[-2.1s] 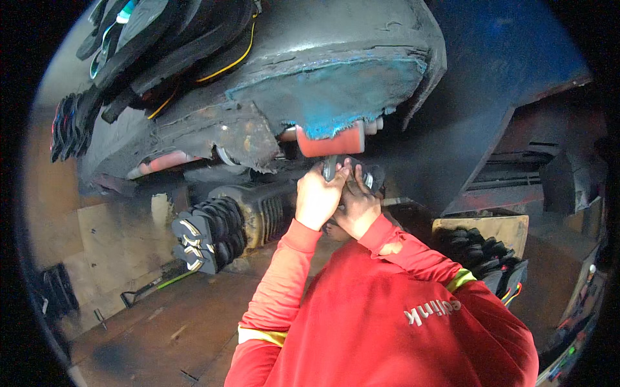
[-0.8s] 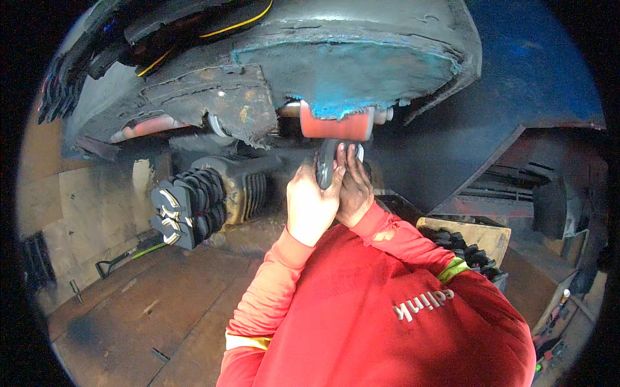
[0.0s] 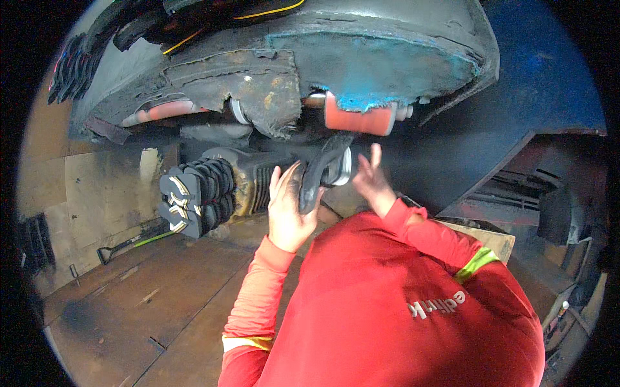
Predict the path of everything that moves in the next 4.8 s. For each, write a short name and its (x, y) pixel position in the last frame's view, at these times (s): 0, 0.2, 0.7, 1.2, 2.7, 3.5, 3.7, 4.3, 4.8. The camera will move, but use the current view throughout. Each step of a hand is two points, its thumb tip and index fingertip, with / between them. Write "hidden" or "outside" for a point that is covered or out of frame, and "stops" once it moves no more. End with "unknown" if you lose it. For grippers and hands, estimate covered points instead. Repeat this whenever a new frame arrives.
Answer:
black flip-flop with white strap: (323, 169) (323, 177) (337, 159) (330, 161) (323, 164) (324, 201) (317, 210) (328, 213) (341, 203)
left hand: (324, 193)/(304, 167) (326, 207)/(306, 179) (351, 163)/(339, 159) (345, 183)/(330, 148) (325, 205)/(314, 161) (312, 266)/(295, 224) (307, 278)/(286, 247) (353, 173)/(352, 153) (355, 182)/(356, 155)
right hand: (350, 176)/(349, 151) (352, 155)/(346, 140) (365, 147)/(350, 151) (356, 144)/(342, 144) (359, 147)/(342, 145) (346, 179)/(362, 145) (335, 203)/(370, 141) (337, 202)/(340, 149) (347, 203)/(346, 153)

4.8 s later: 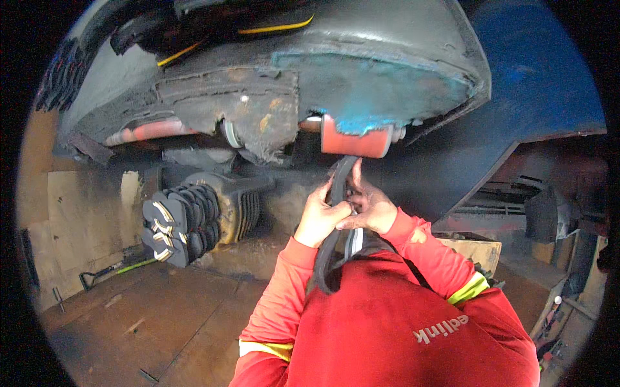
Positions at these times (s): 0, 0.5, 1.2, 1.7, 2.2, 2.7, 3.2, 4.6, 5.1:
black flip-flop with white strap: (334, 227) (328, 232) (337, 225) (341, 178) (347, 224) (351, 185) (340, 178) (334, 178) (338, 174)
left hand: (348, 205)/(347, 178) (344, 189)/(343, 171) (351, 184)/(343, 163) (352, 178)/(340, 163) (353, 165)/(333, 174) (358, 176)/(343, 170) (354, 176)/(338, 171) (349, 179)/(336, 172) (350, 173)/(339, 172)
right hand: (341, 227)/(336, 176) (336, 220)/(335, 165) (342, 215)/(340, 158) (337, 212)/(346, 166) (342, 213)/(334, 181) (349, 221)/(344, 180) (336, 220)/(334, 187) (334, 208)/(334, 183) (345, 214)/(342, 185)

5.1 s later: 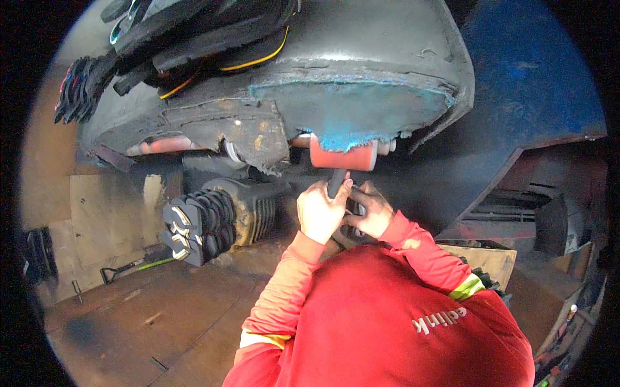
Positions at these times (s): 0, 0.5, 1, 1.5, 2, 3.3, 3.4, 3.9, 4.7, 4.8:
left hand: (347, 184)/(338, 183) (350, 180)/(338, 185) (350, 186)/(342, 185) (344, 193)/(337, 186) (351, 193)/(340, 191) (344, 190)/(328, 196) (344, 187)/(327, 195) (345, 186)/(328, 193) (343, 187)/(337, 182) (342, 189)/(336, 184)
right hand: (346, 222)/(344, 194) (339, 213)/(338, 186) (346, 212)/(340, 187) (346, 214)/(343, 192) (349, 214)/(345, 194) (336, 217)/(331, 187) (340, 214)/(336, 187) (341, 210)/(337, 184) (342, 204)/(335, 184) (342, 203)/(333, 185)

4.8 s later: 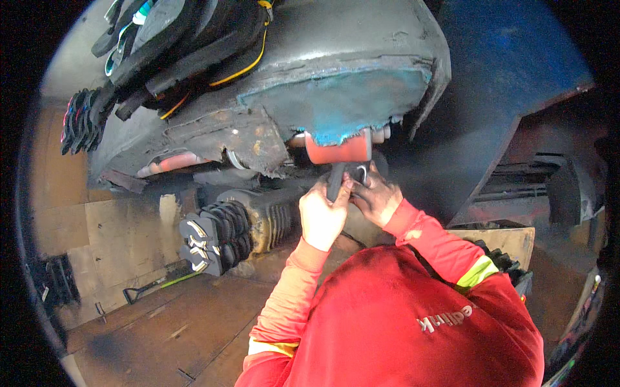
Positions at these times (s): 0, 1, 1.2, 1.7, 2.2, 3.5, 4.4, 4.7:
black flip-flop with white strap: (337, 180) (320, 193) (331, 189) (321, 191) (320, 194) (330, 224) (330, 221) (344, 206)
left hand: (346, 183)/(340, 179) (330, 193)/(316, 188) (338, 188)/(326, 182) (325, 196)/(318, 196) (322, 211)/(315, 195) (323, 261)/(311, 230) (341, 228)/(324, 204) (352, 202)/(347, 184)
right hand: (349, 198)/(338, 181) (346, 170)/(334, 176) (357, 172)/(341, 178) (352, 171)/(338, 178) (352, 173)/(337, 180) (350, 186)/(336, 184) (344, 183)/(342, 168) (357, 166)/(342, 168)

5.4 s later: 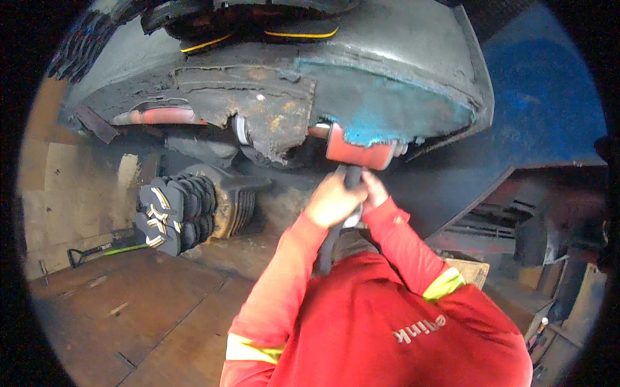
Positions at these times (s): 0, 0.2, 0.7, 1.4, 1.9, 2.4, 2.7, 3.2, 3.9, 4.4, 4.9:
black flip-flop with white strap: (337, 224) (343, 208) (329, 229) (344, 214) (337, 222) (334, 209) (336, 215) (347, 218) (344, 204) (334, 191) (339, 188)
left hand: (361, 193)/(351, 174) (350, 210)/(347, 185) (336, 201)/(333, 181) (347, 210)/(338, 177) (354, 185)/(348, 172) (342, 220)/(332, 188) (337, 202)/(333, 189) (346, 193)/(345, 185) (343, 206)/(342, 184) (346, 190)/(328, 194) (349, 189)/(332, 194)
right hand: (359, 168)/(345, 165) (359, 172)/(348, 168) (340, 181)/(326, 179) (356, 176)/(349, 169) (353, 170)/(342, 166) (338, 227)/(346, 177) (328, 239)/(335, 179) (340, 223)/(335, 184) (343, 236)/(353, 173) (323, 241)/(331, 191) (333, 244)/(333, 194)

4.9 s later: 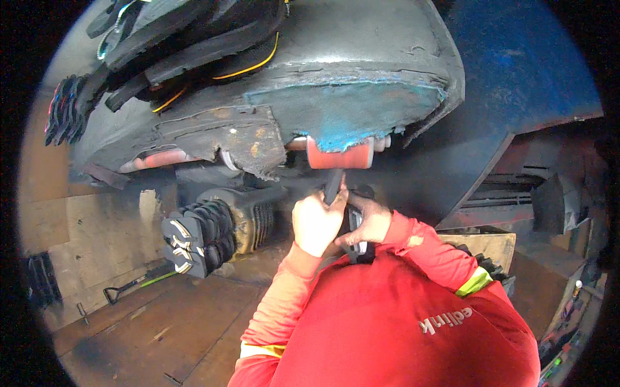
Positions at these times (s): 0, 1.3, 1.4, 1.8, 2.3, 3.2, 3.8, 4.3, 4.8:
black flip-flop with white strap: (336, 191) (339, 186) (339, 187) (342, 179) (334, 187) (344, 181) (339, 182) (337, 186) (339, 180)
left hand: (344, 191)/(331, 198) (351, 185)/(332, 196) (350, 189)/(332, 199) (352, 177)/(334, 190) (349, 189)/(329, 191) (356, 184)/(338, 185) (352, 178)/(334, 189) (348, 190)/(336, 180) (352, 183)/(334, 194)
right hand: (340, 245)/(334, 197) (339, 233)/(338, 201) (339, 235)/(339, 202) (339, 232)/(339, 198) (325, 224)/(329, 185) (339, 229)/(337, 190) (335, 232)/(341, 192) (333, 217)/(332, 183) (336, 220)/(339, 181)

